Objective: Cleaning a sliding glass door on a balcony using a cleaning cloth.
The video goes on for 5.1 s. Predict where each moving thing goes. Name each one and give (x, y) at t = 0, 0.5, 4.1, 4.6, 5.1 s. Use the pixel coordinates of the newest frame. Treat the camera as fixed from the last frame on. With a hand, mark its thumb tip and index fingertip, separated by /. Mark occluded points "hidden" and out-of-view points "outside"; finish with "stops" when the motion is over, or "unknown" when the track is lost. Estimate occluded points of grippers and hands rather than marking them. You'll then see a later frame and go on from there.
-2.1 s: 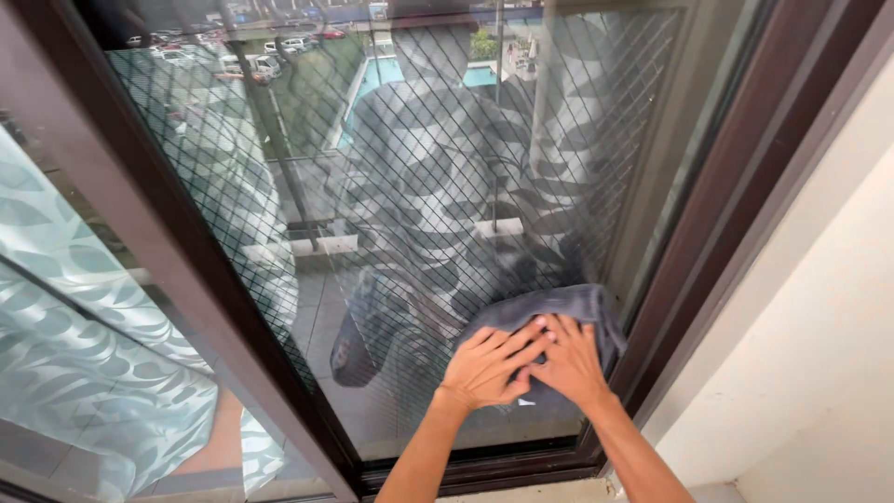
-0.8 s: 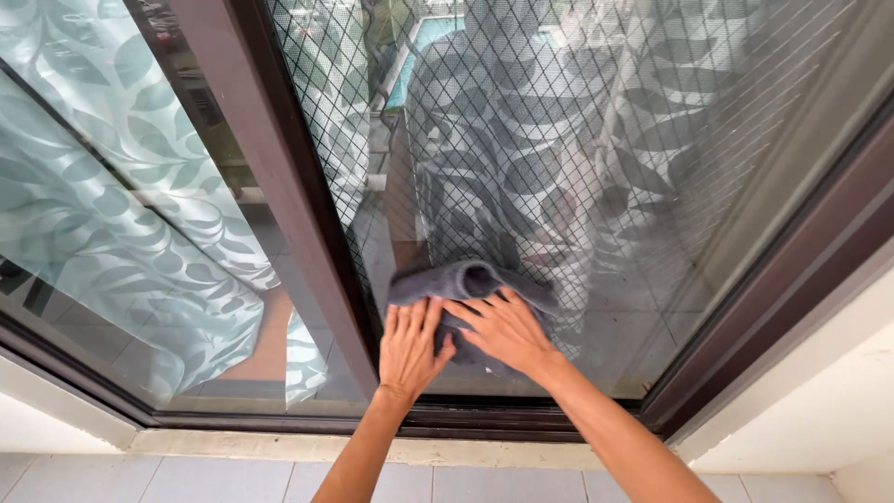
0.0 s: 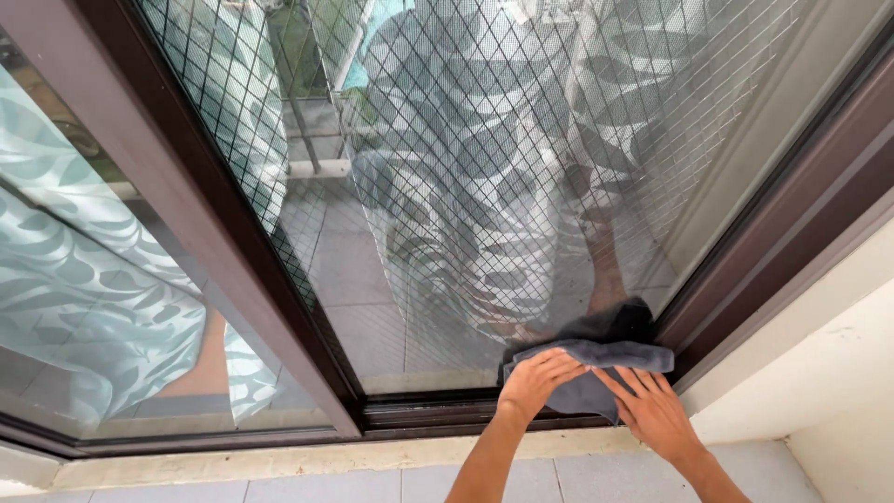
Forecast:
dark gray cleaning cloth: (590, 373) (416, 397) (503, 30) (747, 120) (534, 219)
left hand: (548, 382)/(583, 364) (400, 405)/(415, 386) (496, 111)/outside (694, 136)/(799, 61) (515, 276)/(521, 192)
right hand: (617, 401)/(591, 363) (456, 418)/(431, 391) (534, 39)/outside (738, 159)/(819, 84) (546, 246)/(568, 202)

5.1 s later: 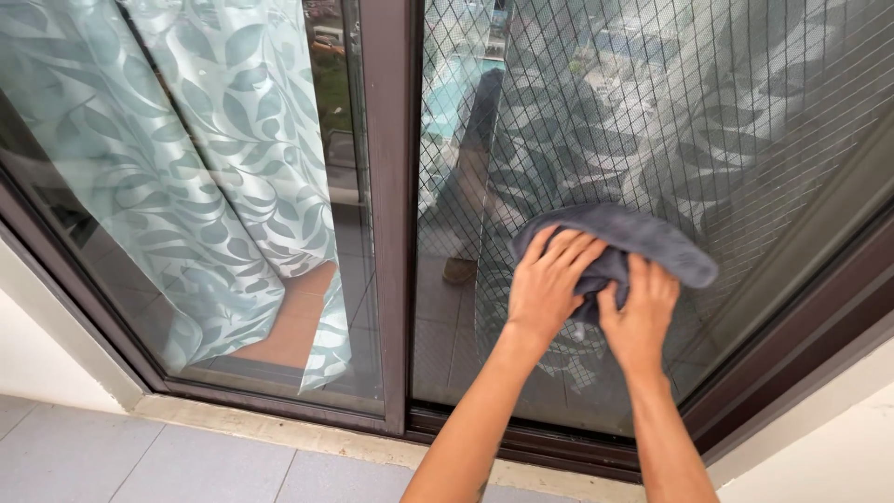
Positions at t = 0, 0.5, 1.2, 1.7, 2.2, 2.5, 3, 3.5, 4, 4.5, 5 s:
dark gray cleaning cloth: (608, 258) (472, 281) (522, 301) (630, 321) (621, 333) (550, 333) (461, 352) (441, 391) (444, 413) (526, 437) (651, 416)
left hand: (582, 304)/(603, 234) (463, 325)/(455, 262) (517, 341)/(509, 273) (602, 371)/(617, 297) (588, 375)/(617, 317) (523, 357)/(545, 319) (446, 356)/(456, 325) (430, 393)/(435, 367) (423, 428)/(437, 398) (508, 456)/(522, 425) (623, 444)/(643, 397)
right hand: (613, 283)/(639, 249) (476, 315)/(479, 269) (545, 319)/(539, 289) (633, 334)/(645, 304) (632, 340)/(651, 311) (572, 342)/(578, 318) (467, 350)/(468, 335) (450, 388)/(451, 382) (460, 409)/(455, 402) (549, 428)/(545, 422) (663, 407)/(668, 402)

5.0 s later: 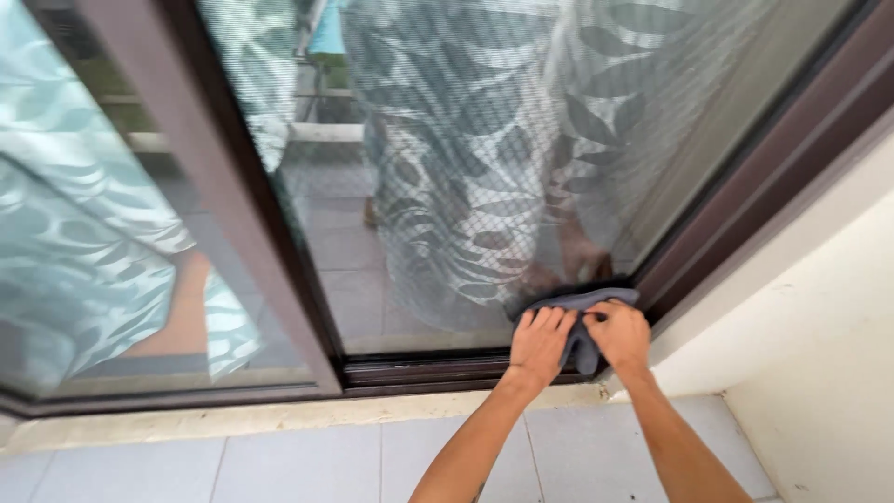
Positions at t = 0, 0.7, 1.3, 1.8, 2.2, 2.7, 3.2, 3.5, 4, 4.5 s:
dark gray cleaning cloth: (577, 324) (485, 188) (425, 185) (597, 215) (512, 192) (391, 158) (463, 170) (572, 230) (553, 262) (493, 315)
left hand: (553, 355)/(567, 309) (466, 228)/(454, 164) (425, 233)/(388, 172) (547, 290)/(569, 218) (477, 240)/(483, 180) (415, 215)/(341, 179) (440, 226)/(409, 167) (498, 280)/(526, 218) (486, 313)/(522, 263) (445, 337)/(481, 305)
right hand: (587, 313)/(591, 308) (473, 224)/(494, 167) (433, 218)/(422, 169) (580, 221)/(623, 178) (482, 203)/(525, 146) (335, 196)/(311, 132) (445, 184)/(455, 143) (550, 227)/(576, 197) (560, 257)/(584, 229) (512, 315)/(521, 290)

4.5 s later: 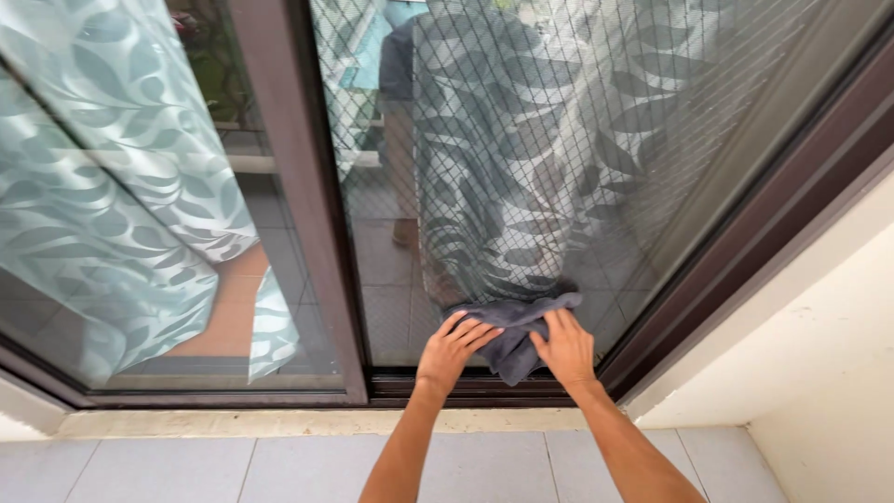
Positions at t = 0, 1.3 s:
dark gray cleaning cloth: (514, 333) (419, 386)
left hand: (466, 352)/(502, 322) (381, 404)/(408, 369)
right hand: (532, 333)/(542, 309) (439, 376)/(443, 371)

